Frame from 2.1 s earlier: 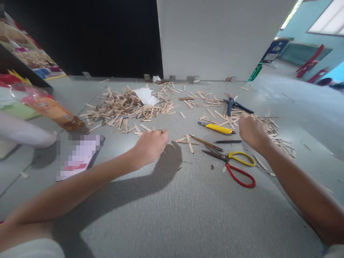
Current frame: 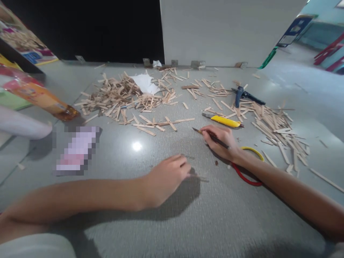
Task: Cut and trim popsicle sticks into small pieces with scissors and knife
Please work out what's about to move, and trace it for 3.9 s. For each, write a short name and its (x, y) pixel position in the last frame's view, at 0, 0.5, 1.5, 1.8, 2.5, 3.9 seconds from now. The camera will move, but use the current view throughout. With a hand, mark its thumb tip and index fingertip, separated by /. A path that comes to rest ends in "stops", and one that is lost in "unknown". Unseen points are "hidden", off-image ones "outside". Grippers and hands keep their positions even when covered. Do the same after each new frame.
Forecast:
wooden popsicle stick: (197, 177) (171, 131) hidden hidden hidden hidden
left hand: (183, 168)/(183, 176) (162, 136)/(167, 140) (154, 124)/(158, 129) (167, 131)/(167, 135) (154, 119)/(156, 124) (153, 125)/(153, 129)

